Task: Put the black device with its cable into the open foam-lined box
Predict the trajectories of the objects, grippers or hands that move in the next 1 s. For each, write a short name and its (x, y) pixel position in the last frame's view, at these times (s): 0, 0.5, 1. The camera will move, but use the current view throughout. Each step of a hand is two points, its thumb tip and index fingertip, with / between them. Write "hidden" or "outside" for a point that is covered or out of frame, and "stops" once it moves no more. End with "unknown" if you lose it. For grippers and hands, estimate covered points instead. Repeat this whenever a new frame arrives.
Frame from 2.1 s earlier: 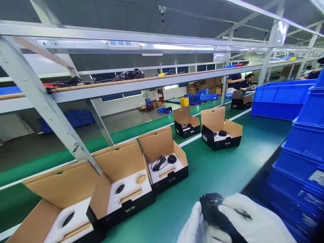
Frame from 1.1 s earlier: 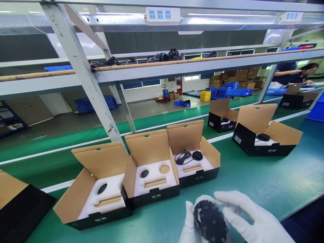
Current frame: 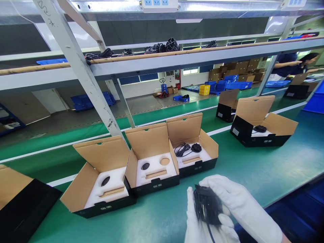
left hand: (187, 191)/(217, 198) (186, 190)/(218, 207) (187, 188)/(217, 213)
right hand: (208, 181)/(202, 185) (206, 182)/(200, 184) (209, 190)/(202, 187)

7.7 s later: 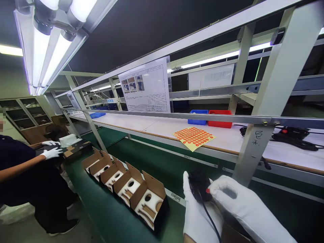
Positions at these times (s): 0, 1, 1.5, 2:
black round device with cable: (200, 186) (223, 195) outside hidden
small round red sticker: (208, 191) (227, 202) hidden hidden
left hand: (186, 174)/(205, 181) (206, 176)/(236, 189) (216, 201)/(216, 204) unknown
right hand: (210, 189)/(211, 197) (247, 182)/(232, 181) outside/(286, 238) unknown

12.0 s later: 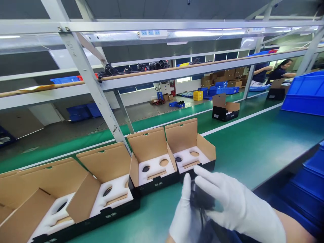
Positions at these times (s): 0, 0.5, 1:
black round device with cable: (202, 194) (195, 137) (194, 150)
left hand: (186, 176)/(208, 182) (183, 203)/(199, 215) (173, 183)/(175, 194)
right hand: (208, 198)/(193, 180) (193, 143)/(193, 131) (185, 147)/(189, 146)

